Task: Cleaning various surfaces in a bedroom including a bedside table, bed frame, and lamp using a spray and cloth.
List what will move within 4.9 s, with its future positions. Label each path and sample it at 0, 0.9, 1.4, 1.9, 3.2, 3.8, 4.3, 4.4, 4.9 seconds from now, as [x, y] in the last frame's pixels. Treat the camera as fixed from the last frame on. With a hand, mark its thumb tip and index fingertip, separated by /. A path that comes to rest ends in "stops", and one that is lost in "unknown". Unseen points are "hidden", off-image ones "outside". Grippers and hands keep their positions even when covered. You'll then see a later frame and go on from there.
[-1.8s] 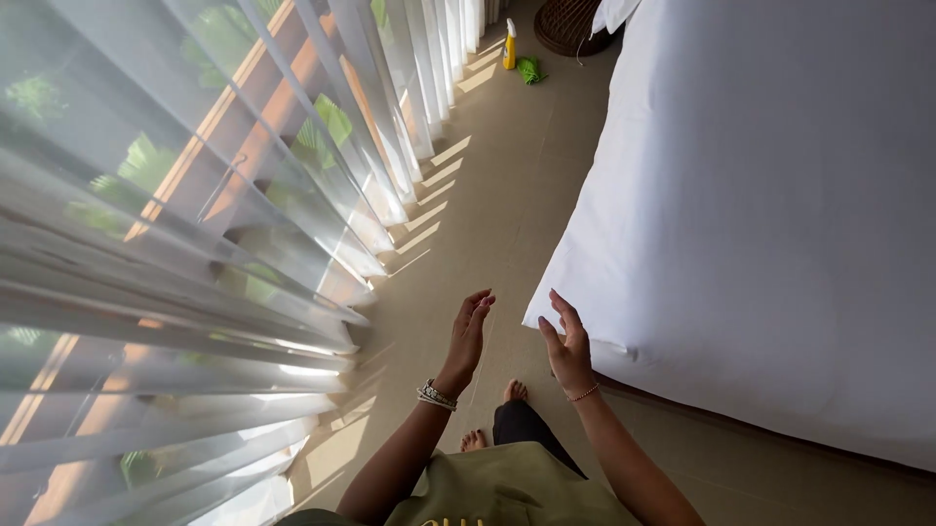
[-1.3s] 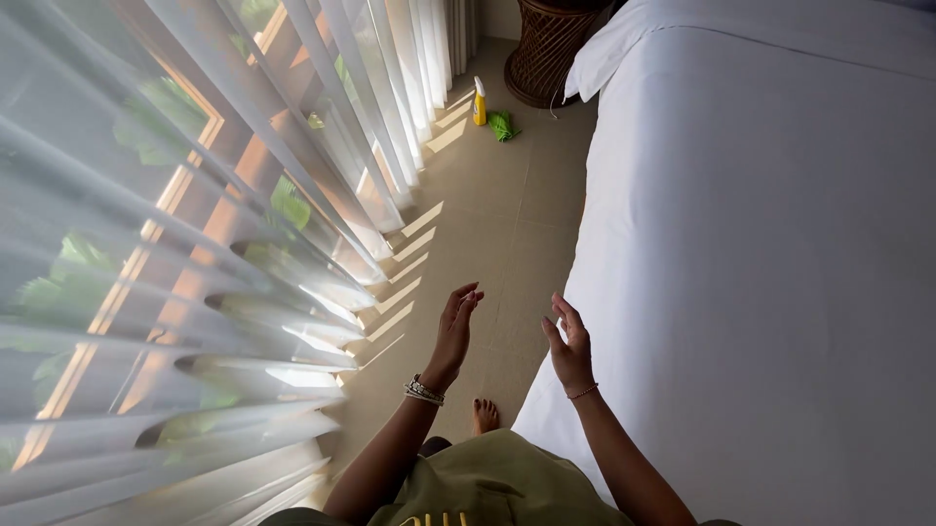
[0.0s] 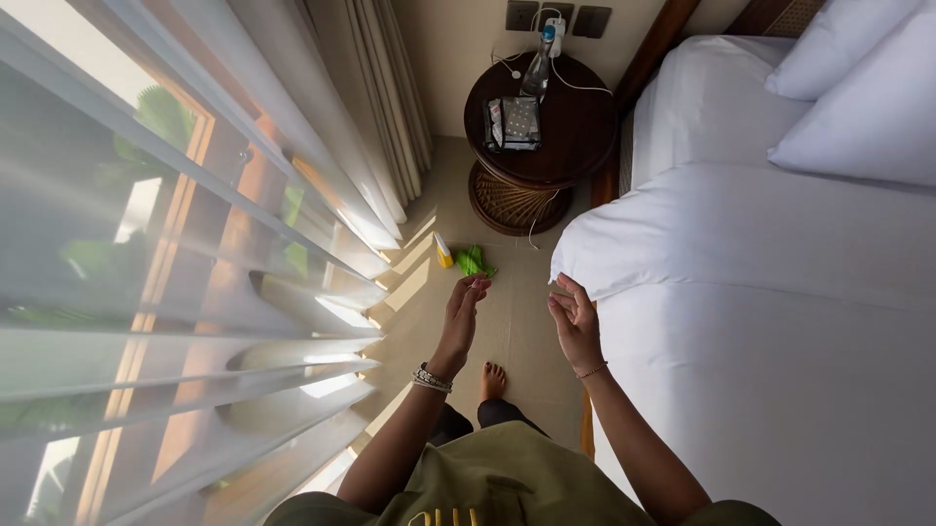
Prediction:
clear water bottle with blue cap: [537, 72] [537, 72] [537, 73] [558, 50] [530, 259] hidden hidden hidden [542, 207]
left hand: [475, 284]/[485, 275] [466, 125]/[477, 136] [480, 134]/[490, 143] [489, 139]/[497, 148] [511, 248]/[514, 251] [492, 277]/[488, 279] [489, 275]/[486, 280] [488, 274]/[483, 282] [531, 244]/[532, 247]
right hand: [550, 299]/[558, 276] [541, 76]/[562, 65] [532, 66]/[544, 62] [552, 49]/[561, 40] [522, 263]/[529, 256] [509, 280]/[511, 281] [509, 278]/[510, 280] [519, 277]/[532, 269] [603, 223]/[608, 215]

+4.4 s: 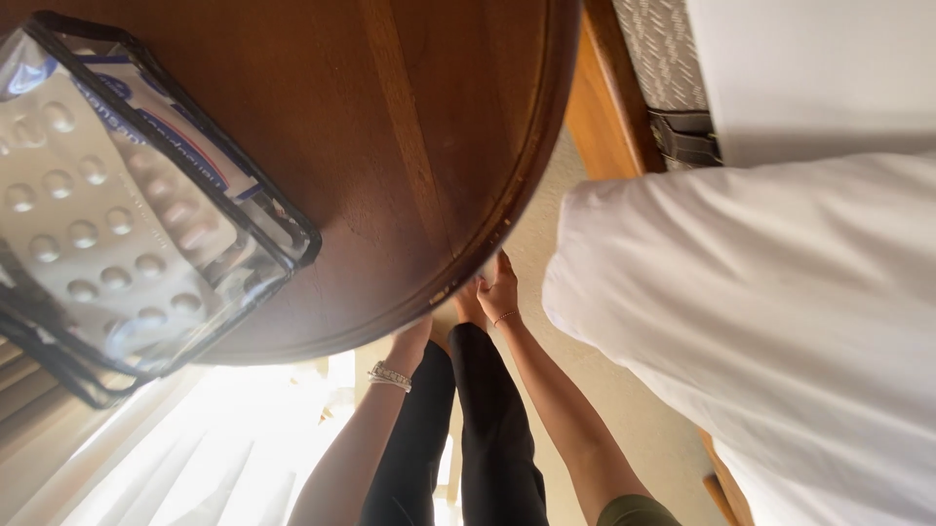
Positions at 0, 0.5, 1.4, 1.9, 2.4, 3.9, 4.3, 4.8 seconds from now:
left hand: [429, 298]/[431, 313] [495, 369]/[497, 350] [419, 378]/[425, 346] outside outside unknown
right hand: [482, 272]/[494, 242] [732, 369]/[751, 346] [573, 413]/[601, 414] [464, 172]/[439, 124] outside outside unknown

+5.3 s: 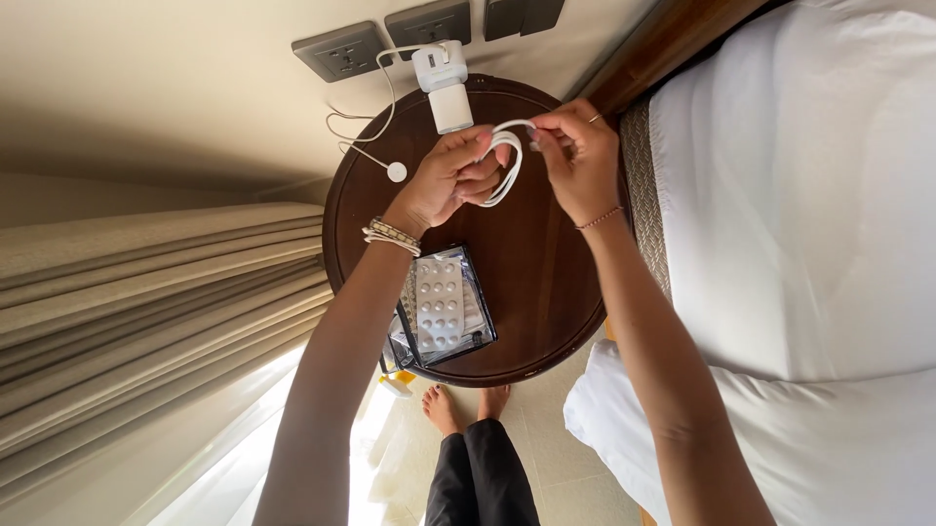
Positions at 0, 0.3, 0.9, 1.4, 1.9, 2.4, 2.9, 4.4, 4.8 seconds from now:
white phone charging cable: [505, 161] [494, 155] [502, 191] [513, 173] [515, 184] [510, 188] [503, 169] [506, 210] [506, 210]
watch charging cable with round puck: [357, 133] [357, 133] [357, 133] [357, 133] [357, 133] [357, 133] [357, 133] [346, 138] [344, 168]
left hand: [488, 136]/[503, 167] [482, 117]/[490, 141] [502, 146]/[510, 149] [507, 132]/[524, 151] [517, 136]/[527, 158] [514, 148]/[526, 151] [495, 135]/[512, 148] [358, 150]/[337, 134] [348, 174]/[336, 187]
right hand: [524, 138]/[527, 131] [509, 156]/[500, 152] [526, 196]/[521, 187] [534, 162]/[531, 159] [542, 192]/[524, 207] [525, 218]/[524, 200] [517, 194]/[518, 191] [529, 198]/[540, 174] [453, 201]/[458, 176]

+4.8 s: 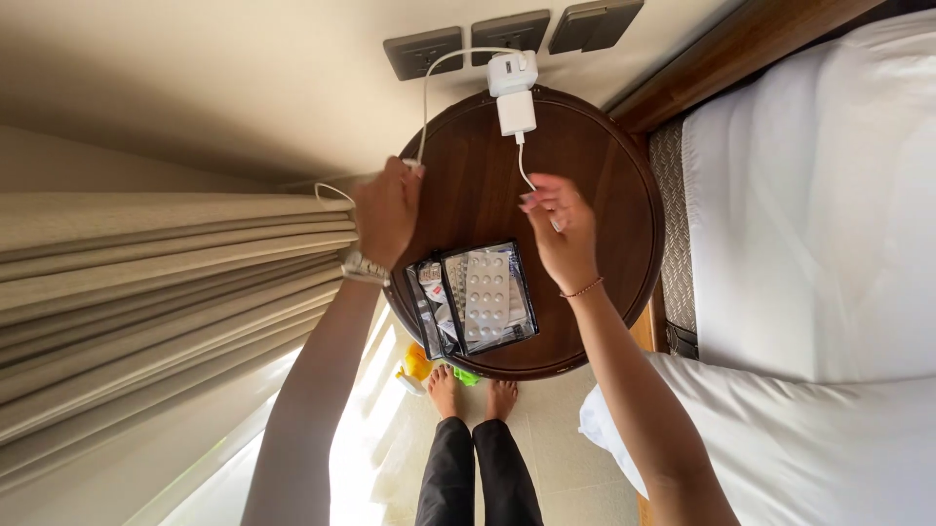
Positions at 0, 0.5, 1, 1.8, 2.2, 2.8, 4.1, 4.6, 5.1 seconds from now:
watch charging cable with round puck: [414, 164] [572, 302] [678, 190] [677, 170] [571, 142] [635, 154] [596, 127] [599, 135] [577, 150]
left hand: [421, 169]/[407, 181] [538, 261]/[545, 255] [597, 142]/[569, 164] [609, 156]/[600, 186] [582, 27]/[616, 22] [586, 138]/[570, 172] [595, 85]/[571, 133] [600, 78]/[584, 101] [604, 120]/[585, 132]
right hand: [526, 200]/[532, 178] [573, 228]/[556, 245] [715, 217]/[697, 222] [693, 183]/[693, 178] [580, 288]/[564, 253] [724, 204]/[715, 205] [629, 120]/[612, 118] [632, 137]/[610, 148] [638, 166]/[629, 160]

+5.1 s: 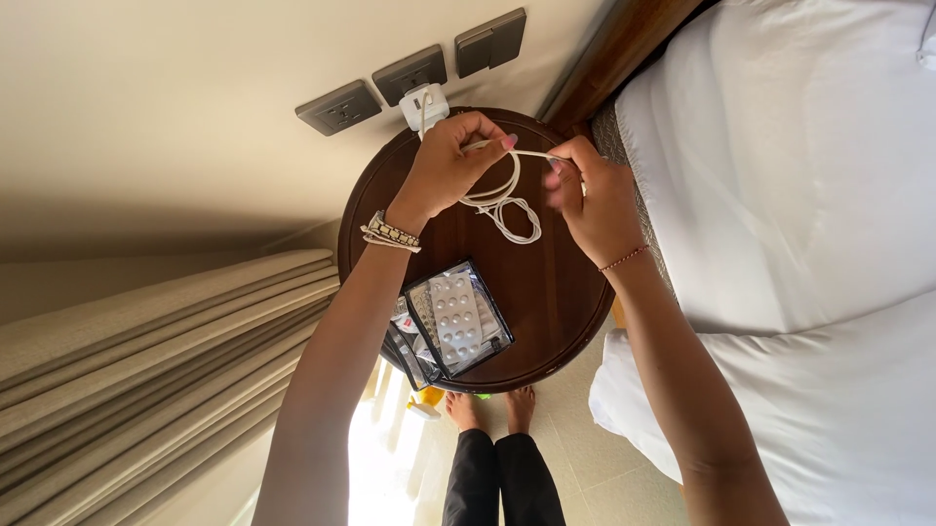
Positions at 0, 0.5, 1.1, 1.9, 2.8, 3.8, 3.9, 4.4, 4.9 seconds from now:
watch charging cable with round puck: [494, 169] [493, 165] [520, 188] [494, 196] [451, 160] stops
clear medicine pouch with black trim: [449, 323] [449, 323] [449, 323] [449, 323] [436, 320] [482, 403] [487, 433] outside outside
left hand: [510, 137]/[499, 151] [496, 121]/[496, 135] [532, 196]/[521, 183] [489, 226]/[494, 223] [411, 347]/[389, 334] [483, 458]/[443, 430] [492, 487]/[458, 461] outside outside
right hand: [555, 171]/[547, 166] [530, 159]/[519, 160] [536, 183]/[514, 186] [514, 228]/[524, 218] [477, 306]/[479, 292] [531, 380]/[522, 363] [535, 401]/[532, 363] outside/[530, 520] outside

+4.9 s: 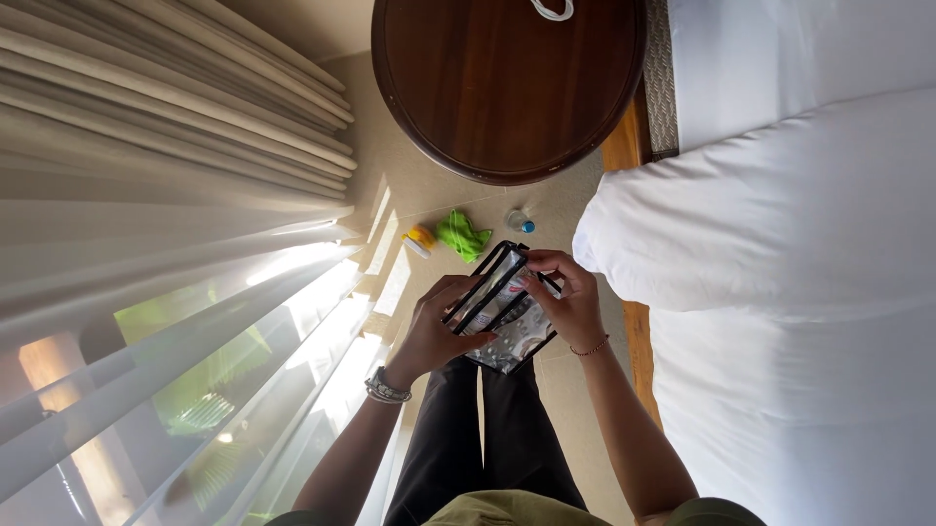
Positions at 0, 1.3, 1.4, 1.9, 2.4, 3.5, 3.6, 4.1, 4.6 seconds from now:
clear medicine pouch with black trim: [505, 308] [918, 255] [900, 250] [890, 268] stops
yellow spray bottle: [418, 240] [418, 240] [418, 240] [418, 240] [418, 240] [426, 245] [434, 249] [552, 222] [621, 219]
left hand: [492, 339]/[483, 278] outside outside [891, 145]/[912, 117] [431, 244]/[424, 231] [438, 250]/[424, 249] [444, 255]/[431, 250] [572, 217]/[560, 221] [603, 102]/[620, 62]
right hand: [521, 282]/[528, 267] outside outside outside [566, 228]/[588, 199] [448, 265]/[438, 230] [447, 282]/[438, 232] [523, 245]/[552, 192] [607, 196]/[629, 166]

